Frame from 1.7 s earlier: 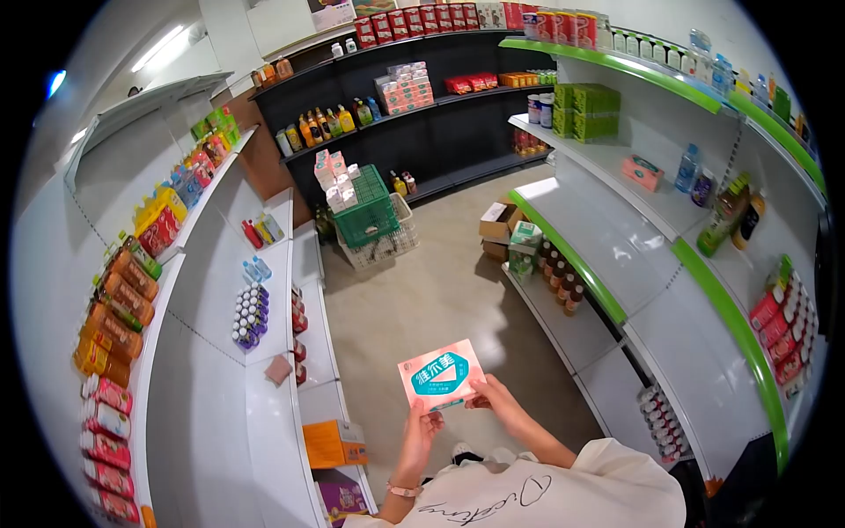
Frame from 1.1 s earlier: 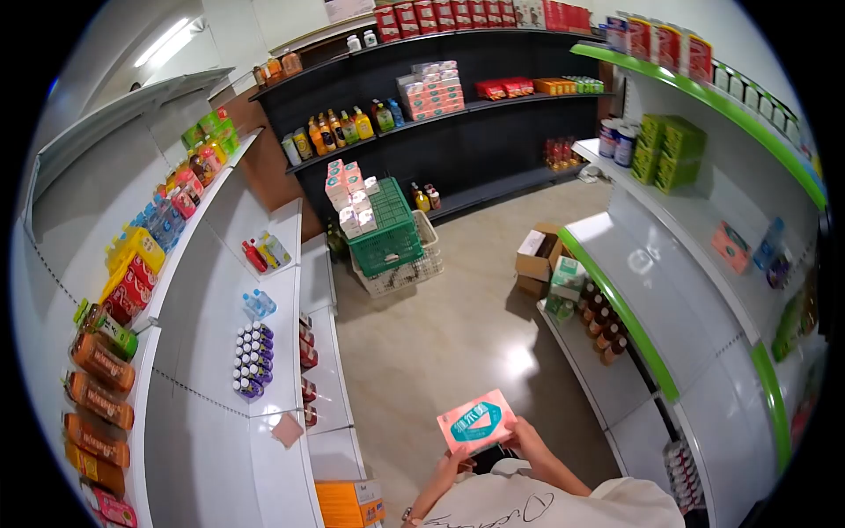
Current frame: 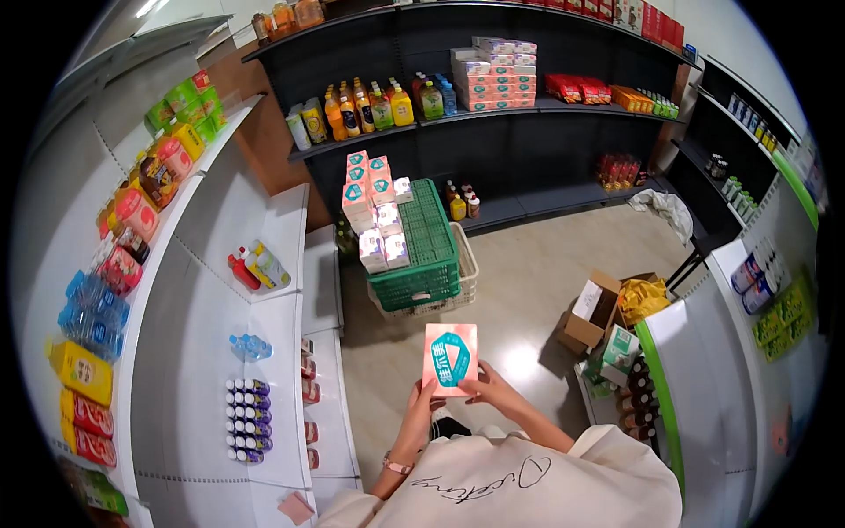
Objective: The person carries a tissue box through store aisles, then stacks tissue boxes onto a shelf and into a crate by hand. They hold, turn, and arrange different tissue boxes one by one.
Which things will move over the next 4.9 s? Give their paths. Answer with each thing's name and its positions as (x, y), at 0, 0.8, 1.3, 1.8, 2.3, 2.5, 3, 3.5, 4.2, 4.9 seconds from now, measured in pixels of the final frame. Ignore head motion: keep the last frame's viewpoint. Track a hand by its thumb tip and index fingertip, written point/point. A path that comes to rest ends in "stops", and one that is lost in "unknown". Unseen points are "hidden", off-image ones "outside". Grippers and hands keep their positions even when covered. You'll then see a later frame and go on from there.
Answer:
pink tissue pack with teal logo: (450, 359) (406, 258) (398, 242) stops
left hand: (432, 383)/(439, 379) (400, 271)/(405, 279) (373, 243)/(374, 252) (354, 224)/(358, 232) (357, 219)/(366, 221) (359, 210)/(367, 213) (357, 207)/(365, 210) (349, 190)/(360, 192) (341, 240)/(346, 250) (463, 224)/(461, 224)
right hand: (461, 383)/(469, 364) (409, 265)/(426, 267) (398, 246)/(416, 251) (394, 244)/(407, 241) (401, 228)/(411, 225) (386, 195)/(389, 204) (376, 185)/(379, 196) (369, 177)/(369, 190) (442, 198)/(436, 212) (515, 113)/(505, 110)

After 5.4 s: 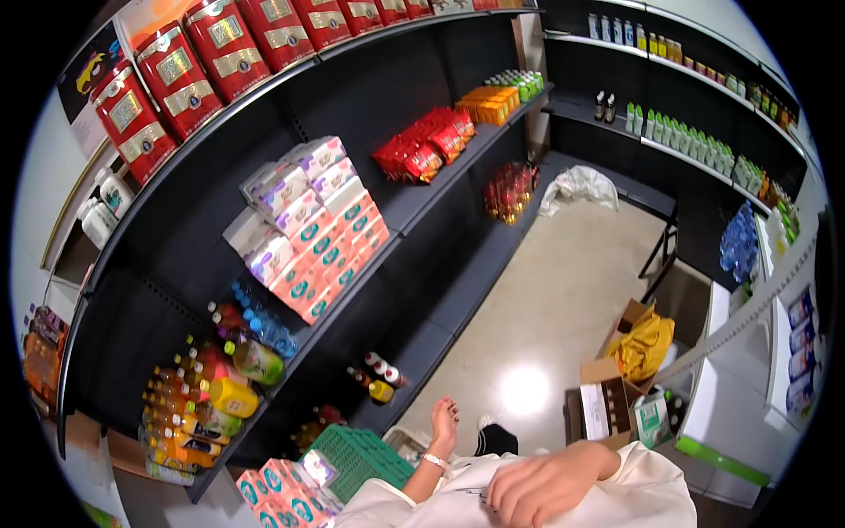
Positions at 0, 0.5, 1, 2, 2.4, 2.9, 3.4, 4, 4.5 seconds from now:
white and purple tissue pack: (321, 156) (321, 156) (323, 149) (418, 281) (512, 382) (536, 517) outside hidden hidden
left hand: (447, 402)/(449, 396) (403, 250)/(399, 240) (334, 146)/(313, 129) (435, 269)/(410, 304) (554, 386)/(535, 421) outside outside unknown
right hand: (533, 527)/(520, 524) (464, 289)/(453, 288) (369, 154)/(362, 149) (410, 235)/(376, 259) (476, 351)/(464, 390) outside outside unknown

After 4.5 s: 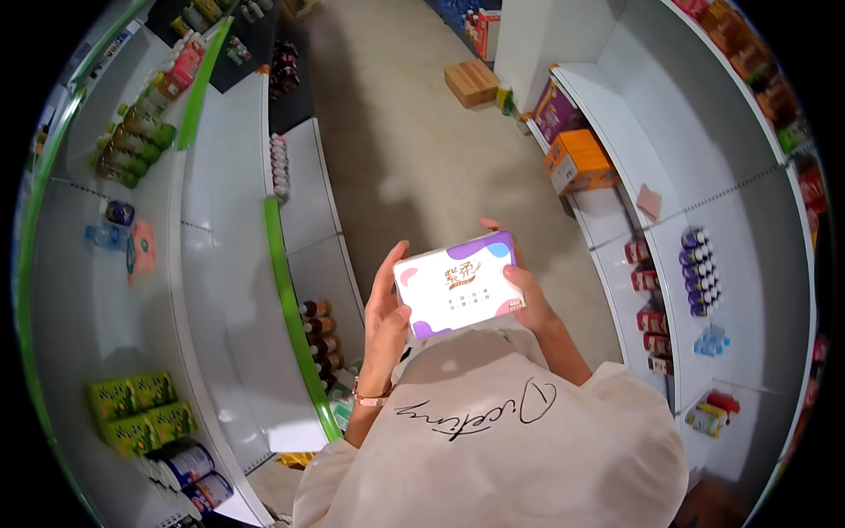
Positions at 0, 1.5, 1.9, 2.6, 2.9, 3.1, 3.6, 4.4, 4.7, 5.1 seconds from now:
white and purple tissue pack: (458, 284) (340, 7) outside outside outside outside outside outside outside outside
left hand: (412, 304)/(402, 249) (330, 18)/(330, 19) outside outside outside outside outside outside outside outside
right hand: (503, 271)/(484, 226) (356, 5)/(361, 8) outside outside outside outside outside outside outside outside

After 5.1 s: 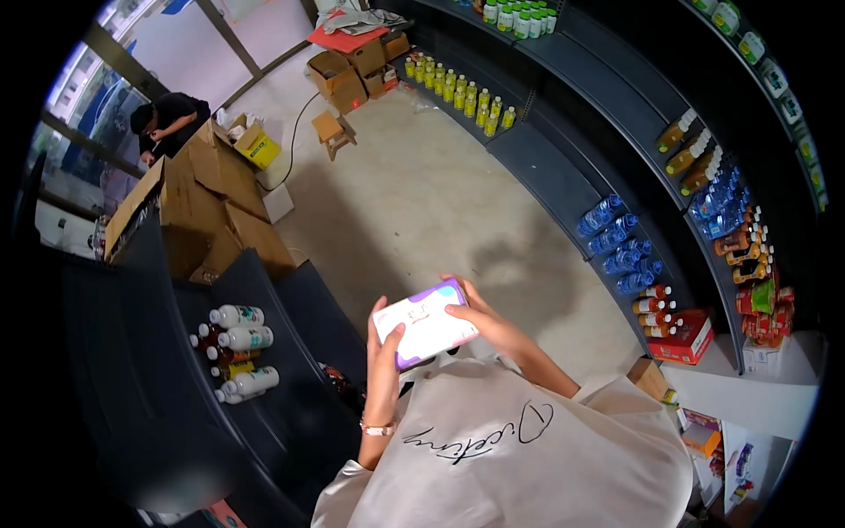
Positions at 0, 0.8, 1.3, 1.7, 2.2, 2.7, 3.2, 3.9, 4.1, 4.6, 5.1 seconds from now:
white and purple tissue pack: (424, 323) (395, 92) (510, 87) (577, 79) (622, 169) (675, 310) (694, 373) (731, 443) (724, 448) (718, 506) (709, 519)
left hand: (400, 324)/(388, 301) (378, 86)/(374, 82) (504, 68)/(510, 74) (576, 58)/(587, 75) (638, 159)/(640, 179) (692, 298)/(690, 311) (708, 366)/(703, 370) (739, 437)/(734, 439) (732, 442)/(728, 444) (726, 501)/(724, 501) (716, 515)/(713, 515)
right hand: (447, 306)/(443, 279) (416, 80)/(419, 81) (542, 93)/(542, 104) (600, 89)/(604, 107) (632, 180)/(632, 207) (674, 331)/(662, 347) (695, 395)/(679, 402) (731, 457)/(717, 465) (724, 461)/(710, 467) (710, 522)/(705, 520) outside

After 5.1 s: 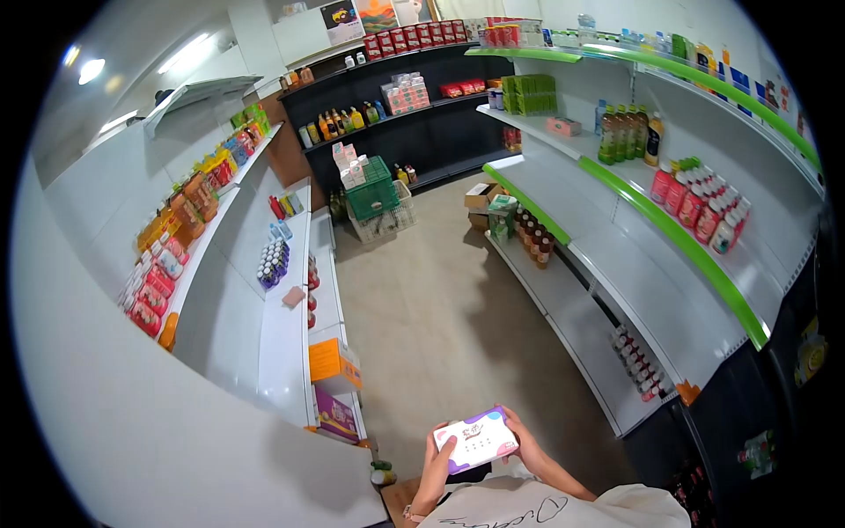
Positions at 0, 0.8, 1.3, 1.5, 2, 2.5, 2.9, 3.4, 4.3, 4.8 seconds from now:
white and purple tissue pack: (475, 441) (409, 281) (399, 202) (398, 199) (374, 173) (362, 165) (354, 152) (349, 151) (352, 161) (357, 159)
left hand: (451, 437)/(447, 424) (393, 277)/(390, 276) (387, 201)/(385, 203) (387, 198)/(386, 201) (367, 173)/(366, 176) (354, 168)/(354, 172) (350, 155)/(351, 159) (347, 156)/(347, 161) (351, 165)/(353, 167) (372, 153)/(374, 155)
right hand: (509, 417)/(498, 407) (429, 271)/(428, 270) (411, 193)/(413, 195) (410, 190)/(412, 193) (383, 167)/(387, 170) (370, 157)/(372, 164) (359, 144)/(360, 151) (351, 148)/(357, 151) (356, 163)/(359, 163) (376, 151)/(380, 153)

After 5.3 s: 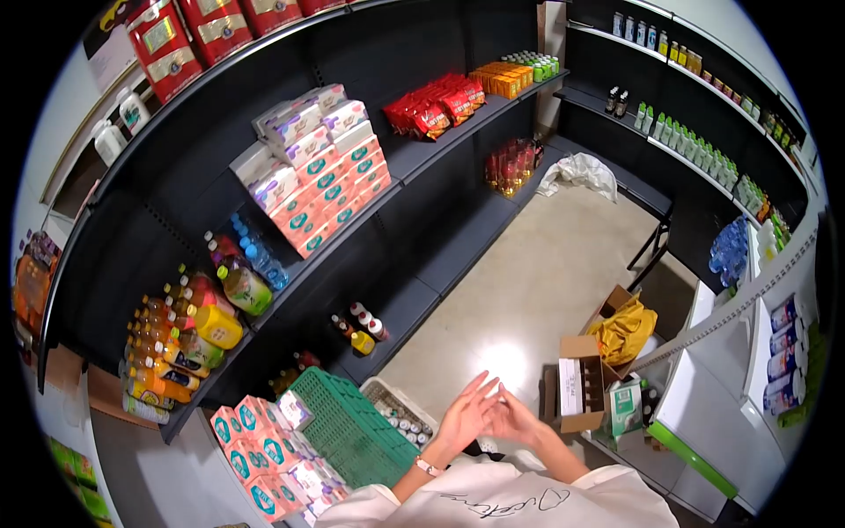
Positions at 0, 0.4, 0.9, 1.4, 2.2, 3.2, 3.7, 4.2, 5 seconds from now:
white and purple tissue pack: (345, 119) (345, 119) (345, 119) (345, 119) (347, 114) (374, 357) (326, 430) (304, 479) (304, 485)
left hand: (472, 393)/(485, 375) (442, 292)/(458, 283) (388, 179)/(385, 173) (363, 129)/(340, 117) (359, 124)/(342, 123) (400, 353)/(394, 370) (338, 444)/(341, 439) (317, 491)/(322, 482) (313, 476)/(315, 473)
right hand: (499, 387)/(472, 398) (490, 290)/(460, 302) (417, 166)/(405, 177) (373, 107)/(371, 100) (367, 94)/(359, 99) (352, 311)/(326, 328) (303, 404)/(293, 411) (286, 453)/(279, 457) (294, 441)/(288, 446)

